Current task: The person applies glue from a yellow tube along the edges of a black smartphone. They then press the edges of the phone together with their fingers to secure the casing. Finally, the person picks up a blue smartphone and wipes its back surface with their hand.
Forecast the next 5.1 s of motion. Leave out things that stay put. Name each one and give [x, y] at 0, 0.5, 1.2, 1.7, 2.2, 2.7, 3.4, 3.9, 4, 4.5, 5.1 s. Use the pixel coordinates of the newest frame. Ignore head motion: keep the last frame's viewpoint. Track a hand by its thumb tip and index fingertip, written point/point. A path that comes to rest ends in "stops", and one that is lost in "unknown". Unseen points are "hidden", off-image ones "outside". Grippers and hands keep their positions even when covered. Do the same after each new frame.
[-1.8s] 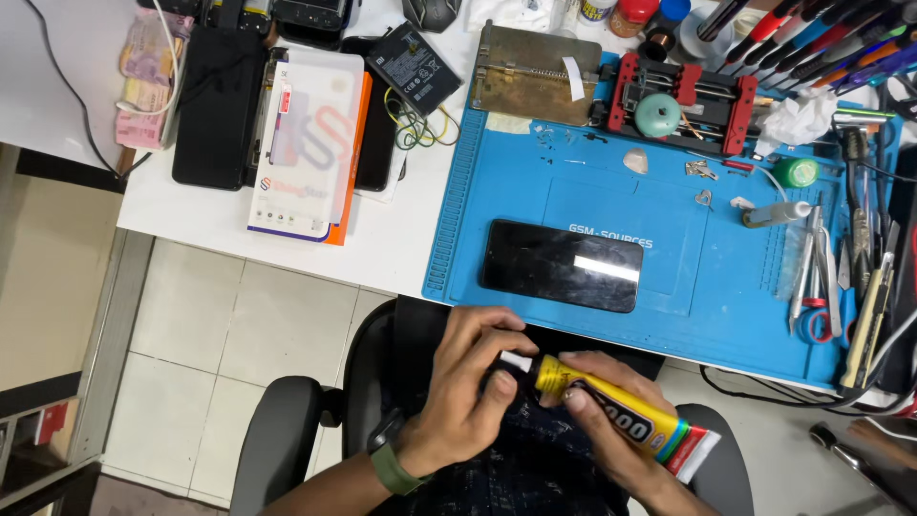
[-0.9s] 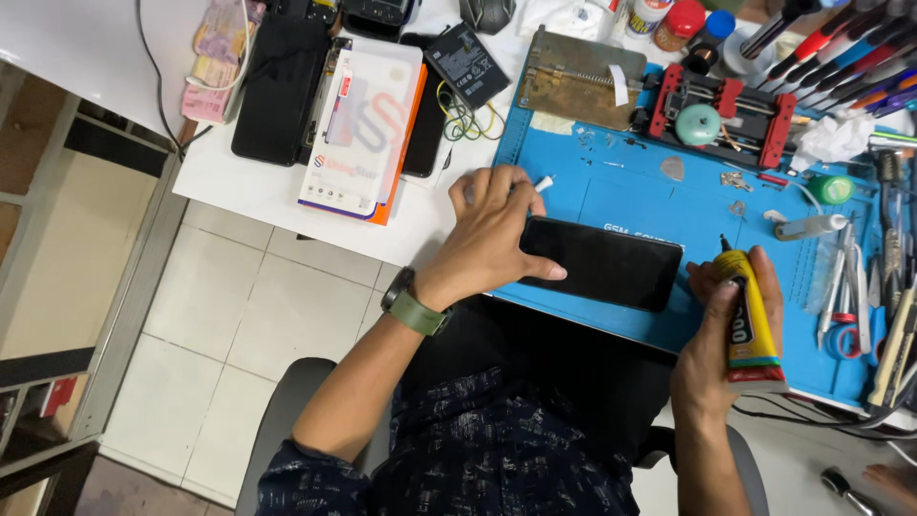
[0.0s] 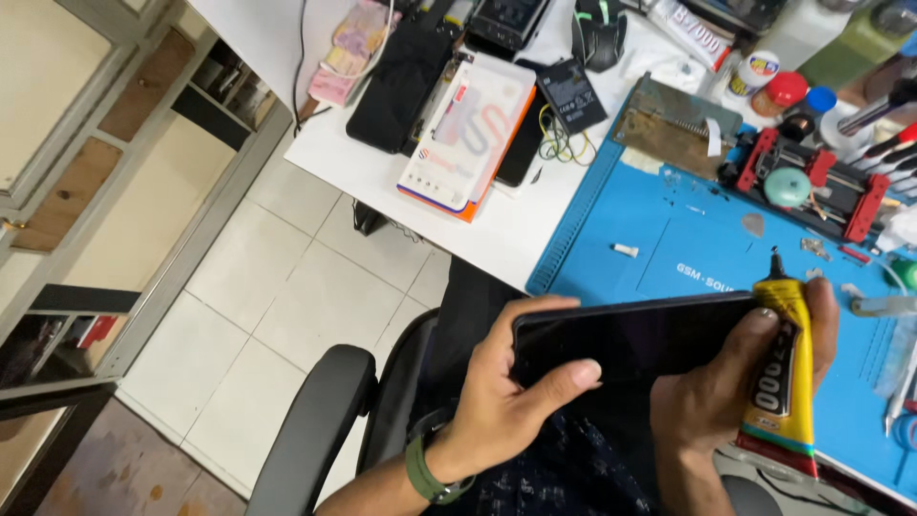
black smartphone: [638, 341] [575, 327] [517, 314] [510, 311] [511, 314] [505, 316] stops
yellow glue tube: [781, 373] [809, 438] [528, 437] [538, 440] [523, 437] [542, 423] [553, 427] [538, 432] [558, 421] [539, 422] [545, 421]
left hand: [579, 363]/[578, 316] [525, 356]/[525, 320] [457, 356]/[461, 311] [464, 350]/[463, 313] [464, 350]/[464, 317] [456, 354]/[465, 319] [459, 357]/[462, 322] [461, 362]/[461, 327] [461, 362]/[460, 326] [459, 363]/[459, 331] [456, 363]/[453, 331]
right hand: [775, 330]/[828, 304] [730, 450]/[744, 389] [554, 424]/[573, 379] [561, 416]/[562, 395] [559, 417]/[559, 395] [570, 416]/[564, 398] [551, 431]/[595, 374] [535, 427]/[614, 356] [550, 431]/[623, 353] [533, 440]/[578, 377] [536, 426]/[593, 371]

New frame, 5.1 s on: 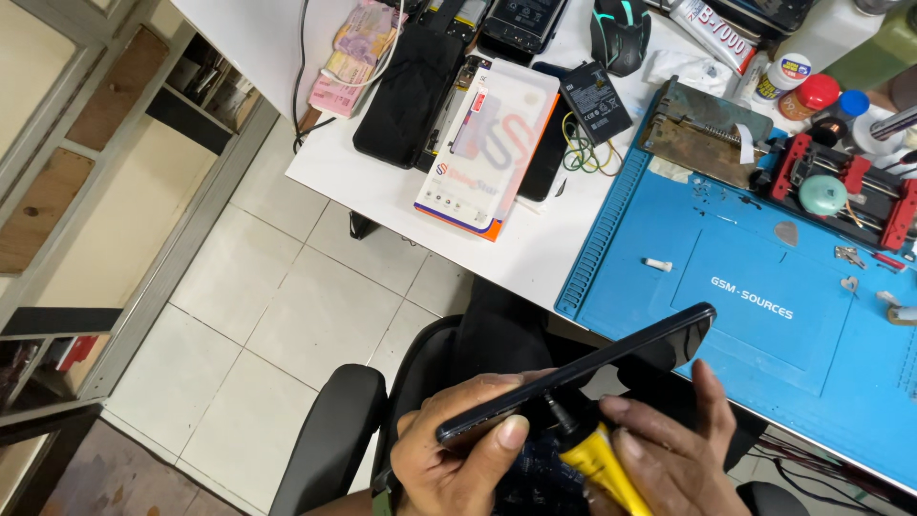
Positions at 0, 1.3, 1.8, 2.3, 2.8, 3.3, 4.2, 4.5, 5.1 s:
black smartphone: [577, 378] [581, 389] [579, 392] [573, 392] [567, 391] [563, 390] [559, 392] [555, 388] [553, 386]
yellow glue tube: [608, 472] [645, 469] [649, 470] [699, 465] [697, 464] [681, 469] [748, 462] [756, 458] [771, 462]
left hand: [524, 427]/[515, 388] [525, 437]/[513, 399] [523, 442]/[512, 399] [520, 441]/[508, 395] [514, 439]/[499, 394] [511, 440]/[494, 398] [507, 442]/[492, 399] stops
right hand: [596, 476]/[658, 416] [632, 477]/[699, 413] [631, 471]/[731, 399] [670, 455]/[685, 415] [674, 453]/[726, 395] [669, 442]/[727, 390] [715, 439]/[743, 388] [713, 440]/[735, 392] [733, 436]/[753, 384]

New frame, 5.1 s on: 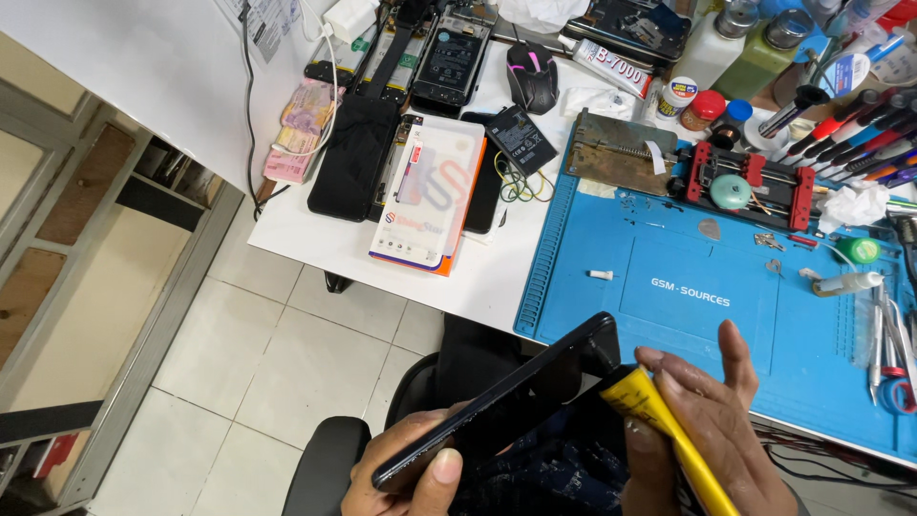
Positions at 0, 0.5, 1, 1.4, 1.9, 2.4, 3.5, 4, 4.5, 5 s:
black smartphone: [500, 404] [499, 402] [505, 385] [543, 376] [512, 400] [503, 400] [512, 405] stops
yellow glue tube: [678, 437] [687, 426] [716, 338] [664, 339] [718, 415] [578, 457] [589, 457] [581, 472] [610, 462] [592, 474]
left hand: [457, 461]/[441, 424] [454, 462]/[440, 424] [442, 426]/[447, 396] [512, 440]/[506, 375] [510, 428]/[490, 362] [506, 436]/[481, 377] [512, 445]/[488, 381] [512, 447]/[490, 386] stops
right hand: [645, 420]/[655, 370] [655, 409]/[665, 367] [676, 336]/[712, 272] [599, 330]/[623, 272] [679, 377]/[650, 370] [558, 465]/[549, 396] [570, 471]/[566, 406] [572, 494]/[555, 416] [585, 472]/[580, 405] [583, 472]/[575, 410]

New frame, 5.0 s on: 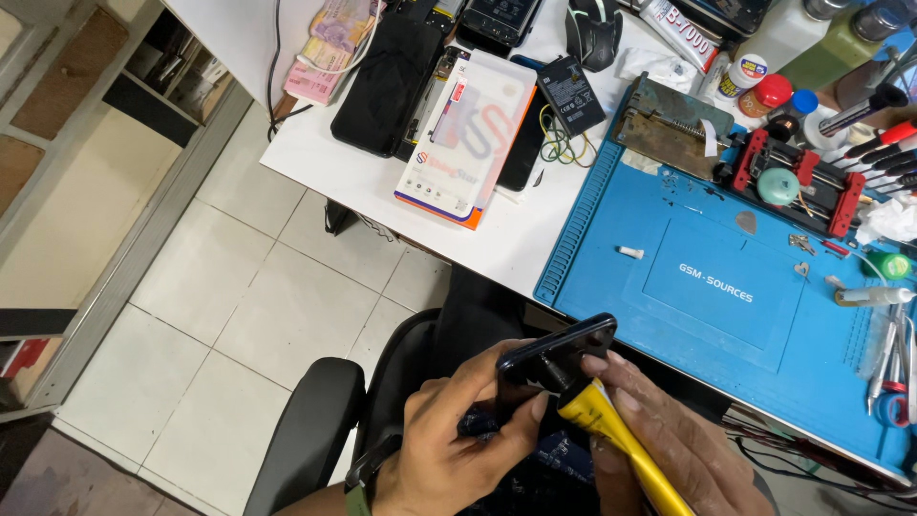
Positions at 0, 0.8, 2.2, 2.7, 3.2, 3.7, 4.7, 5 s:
black smartphone: [550, 370] [549, 374] [547, 375] [547, 377] [524, 353] [569, 344] stops
yellow glue tube: [626, 446] [680, 440] [682, 443] [719, 434] [677, 378] [644, 400] [583, 439] [581, 444]
left hand: [547, 411]/[529, 349] [547, 412]/[529, 355] [544, 415]/[526, 357] [541, 417]/[519, 358] [501, 368]/[452, 339] [528, 375]/[512, 339] [518, 397]/[506, 348] [518, 399]/[507, 351]
right hand: [613, 442]/[618, 381] [636, 425]/[657, 371] [645, 426]/[667, 364] [684, 419]/[704, 363] [620, 373]/[681, 311] unknown

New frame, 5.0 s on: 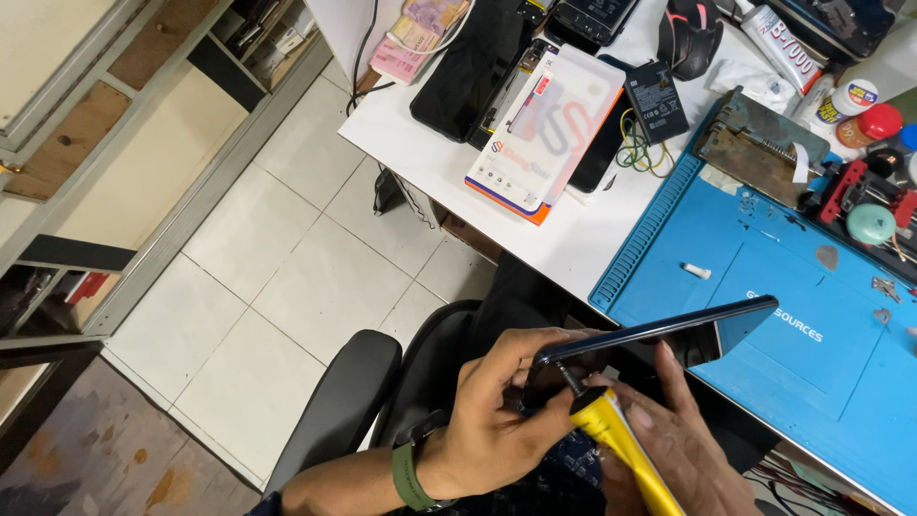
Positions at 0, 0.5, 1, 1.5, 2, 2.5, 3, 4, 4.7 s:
black smartphone: [649, 344] [650, 342] [651, 348] [648, 347] [651, 351] [653, 353] [650, 356] [643, 355] [634, 357]
yellow glue tube: [630, 451] [623, 444] [644, 446] [632, 448] [679, 449] [674, 457] [666, 464] [718, 475] [757, 476]
left hand: [579, 394]/[577, 345] [587, 399]/[577, 350] [590, 401]/[577, 352] [583, 400]/[573, 351] [591, 404]/[572, 354] [589, 407]/[569, 357] [587, 407]/[568, 358] [581, 408]/[554, 365] [578, 411]/[544, 363]
right hand: [617, 458]/[657, 372] [633, 427]/[661, 361] [647, 445]/[656, 362] [655, 433]/[668, 361] [655, 427]/[650, 400] [656, 443]/[690, 388] [647, 460]/[656, 409] [691, 444]/[703, 404] [724, 441]/[744, 404]

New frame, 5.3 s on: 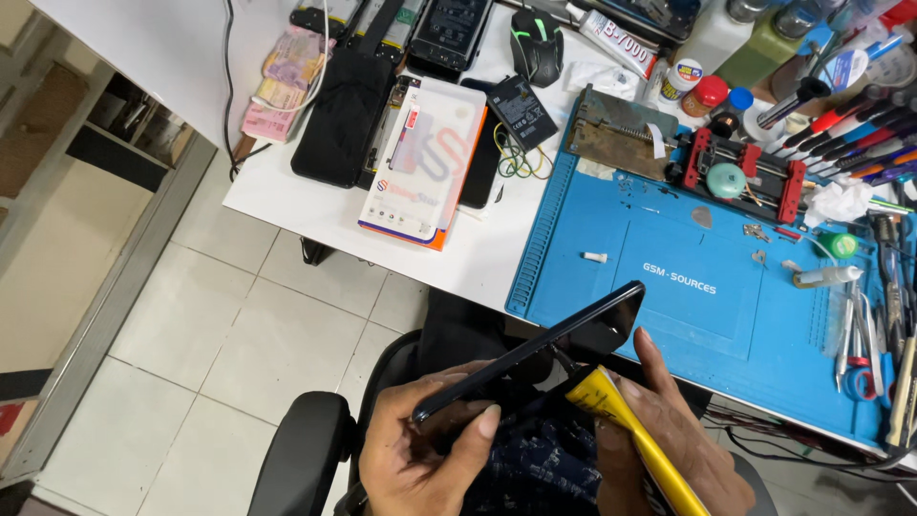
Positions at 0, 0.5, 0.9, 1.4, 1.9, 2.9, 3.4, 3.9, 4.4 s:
black smartphone: [530, 360] [532, 360] [534, 363] [533, 361] [532, 358] [497, 326] [520, 344] [524, 336] [563, 395]
yellow glue tube: [643, 439] [670, 434] [663, 439] [690, 430] [702, 417] [741, 337] [791, 314] [713, 306] [644, 355]
left hand: [495, 425]/[457, 395] [500, 424]/[460, 394] [499, 424]/[460, 395] [500, 424]/[462, 394] [498, 421]/[461, 392] [454, 370]/[427, 314] [470, 389]/[443, 342] [475, 398]/[428, 378] [533, 421]/[528, 365]
right hand: [643, 455]/[622, 385] [642, 395]/[645, 352] [640, 403]/[643, 365] [661, 382]/[662, 352] [668, 375]/[676, 357] [733, 341]/[743, 282] [795, 318]/[791, 290] [648, 290]/[655, 235] [588, 334]/[594, 279]

